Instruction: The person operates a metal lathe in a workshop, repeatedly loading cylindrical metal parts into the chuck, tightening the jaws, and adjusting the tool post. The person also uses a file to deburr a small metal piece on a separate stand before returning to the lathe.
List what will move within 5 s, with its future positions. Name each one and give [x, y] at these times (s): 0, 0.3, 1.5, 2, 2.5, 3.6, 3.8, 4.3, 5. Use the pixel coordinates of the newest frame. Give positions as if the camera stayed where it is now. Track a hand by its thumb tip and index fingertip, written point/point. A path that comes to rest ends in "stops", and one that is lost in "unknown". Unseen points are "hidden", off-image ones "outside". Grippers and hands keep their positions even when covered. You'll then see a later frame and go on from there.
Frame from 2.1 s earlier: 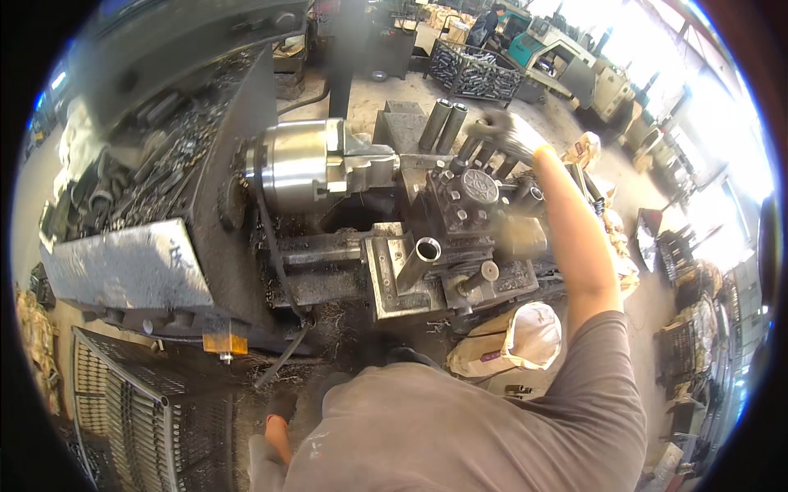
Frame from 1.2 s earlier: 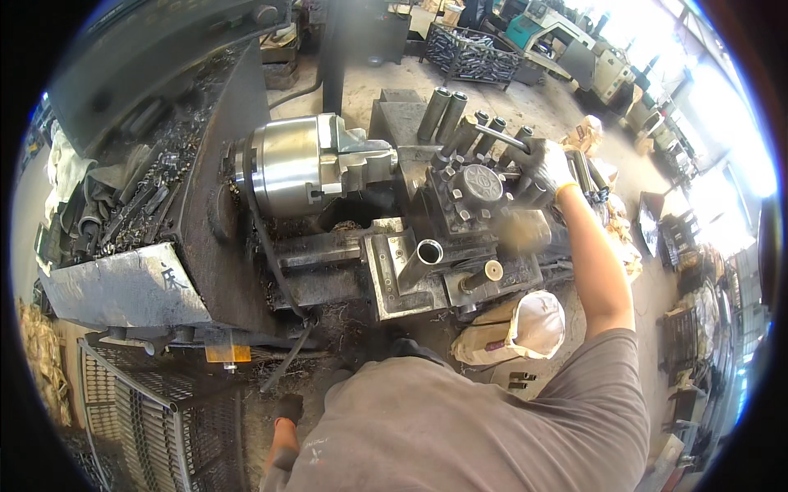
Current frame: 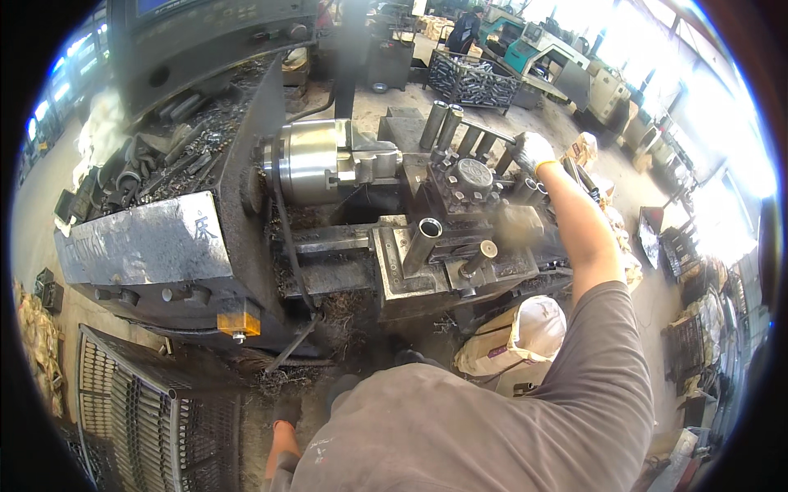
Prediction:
long-handled steel tool post wrench: [489, 132] [491, 123] [506, 116] [507, 119] [531, 107] [546, 118] [520, 121] [460, 124] [500, 144]
left hand: [297, 411]/[297, 407] [311, 435]/[308, 433] [333, 471]/[330, 471] [309, 410]/[312, 408] outside [343, 481]/[341, 480] [326, 447]/[325, 446] [292, 387]/[285, 388] [316, 384]/[313, 383]
right hand: [505, 145]/[515, 149] [512, 138]/[519, 139] [525, 143]/[530, 141] [522, 146]/[538, 151] [542, 148]/[554, 146] [555, 145]/[561, 144] [540, 152]/[546, 153] [446, 122]/[469, 126] [512, 160]/[526, 171]

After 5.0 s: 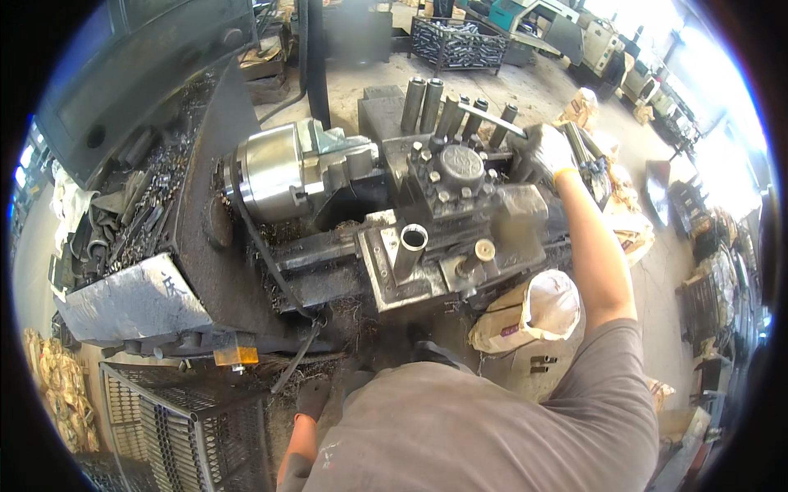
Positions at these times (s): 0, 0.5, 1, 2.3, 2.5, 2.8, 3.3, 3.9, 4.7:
long-handled steel tool post wrench: [490, 119] [519, 91] [453, 107] [418, 91] [415, 87] [415, 87] [416, 88] [425, 81] [497, 113]
left hand: [327, 387]/[325, 386] [338, 444]/[336, 439] [318, 407]/[320, 407] [417, 101]/[396, 101] [407, 99]/[392, 102] [406, 96]/[393, 100] [406, 104]/[391, 105] [419, 99]/[401, 96] [468, 100]/[464, 92]
right hand: [506, 138]/[523, 148] [541, 118]/[550, 122] [437, 104]/[460, 103] [418, 94]/[418, 93] [415, 87]/[412, 85] [416, 86]/[412, 84] [418, 86]/[410, 84] [439, 78]/[439, 76] [513, 139]/[530, 139]

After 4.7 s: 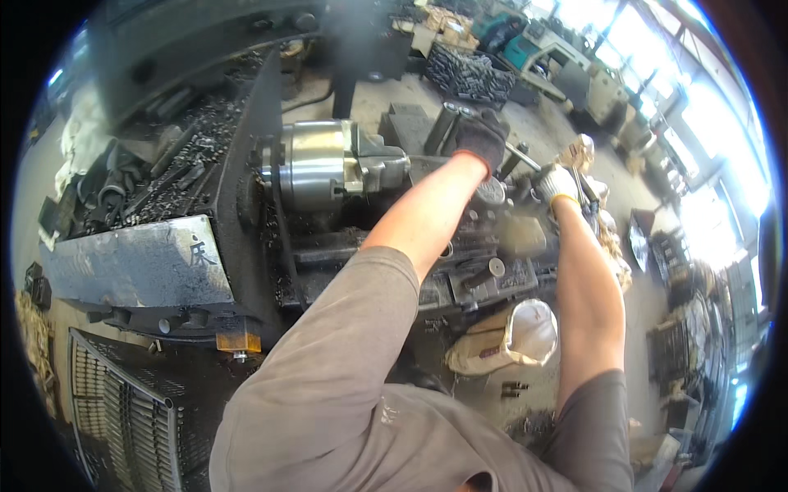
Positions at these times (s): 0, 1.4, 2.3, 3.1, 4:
long-handled steel tool post wrench: [517, 154] [190, 103] [196, 123] stops
small hex key: hidden hidden [181, 161] [429, 186] [425, 198]
left hand: [499, 138]/[496, 130] [163, 127]/[162, 113] [179, 193]/[165, 156] [424, 204]/[410, 199] [434, 203]/[425, 213]
right hand: [529, 179]/[541, 181] [252, 144]/[239, 133] [195, 167]/[189, 158] [445, 184]/[443, 177] [435, 194]/[438, 188]

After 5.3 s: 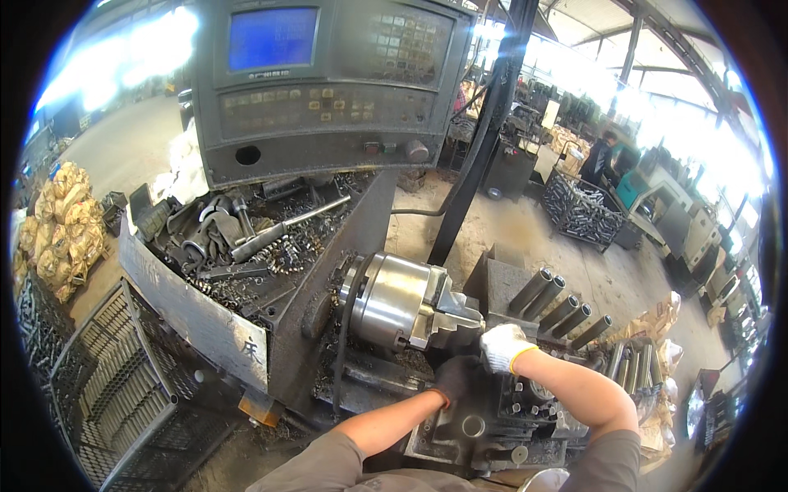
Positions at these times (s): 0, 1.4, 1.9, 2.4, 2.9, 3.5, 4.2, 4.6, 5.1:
left hand: [483, 370]/[480, 365] [477, 375]/[474, 370] [479, 373]/[476, 370] [478, 373]/[475, 371] [473, 375]/[471, 373] [339, 450]/[342, 443] [235, 416]/[245, 415] [234, 417]/[240, 415] [287, 318]/[271, 283]
right hand: [492, 358]/[494, 353] [488, 356]/[489, 350] [487, 356]/[487, 348] [486, 357]/[486, 349] [492, 352]/[495, 345] [269, 272]/[269, 265] [543, 336]/[546, 327] [536, 343]/[535, 340] [537, 343]/[535, 344]

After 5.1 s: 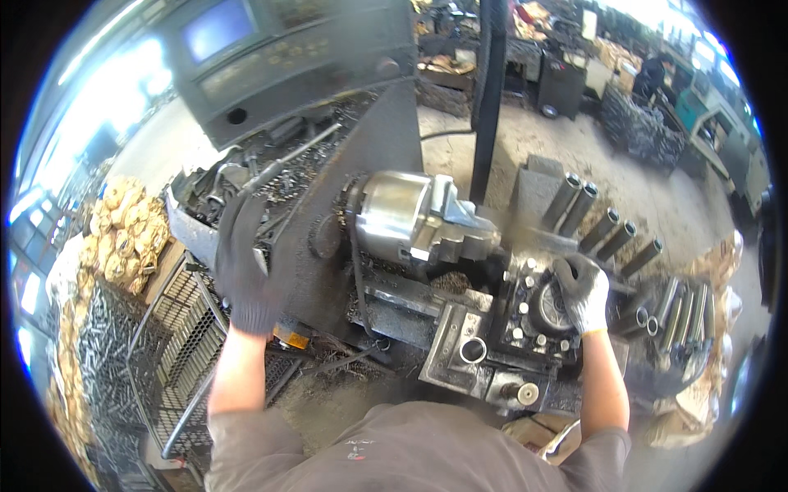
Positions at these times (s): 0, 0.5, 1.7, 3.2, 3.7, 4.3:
left hand: [274, 238]/[253, 209] [296, 84]/[275, 77] [322, 78]/[302, 64] [307, 90]/[295, 79] [303, 89]/[286, 66] [307, 87]/[291, 72]

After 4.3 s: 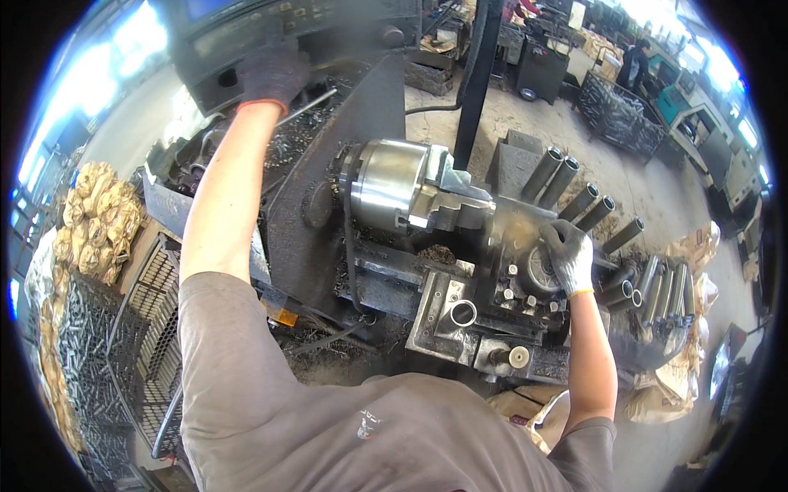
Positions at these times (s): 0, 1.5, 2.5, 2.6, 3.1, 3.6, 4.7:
left hand: [304, 52]/[286, 37] [317, 41]/[304, 17] [302, 52]/[285, 42] [304, 50]/[287, 38] [308, 40]/[298, 18] [306, 40]/[293, 17] [329, 49]/[316, 30]
right hand: [545, 226]/[546, 229] [545, 222]/[544, 224] [545, 216]/[544, 219] [546, 216]/[545, 220] [542, 217]/[541, 218] [540, 211]/[540, 212] [538, 209]/[538, 205]

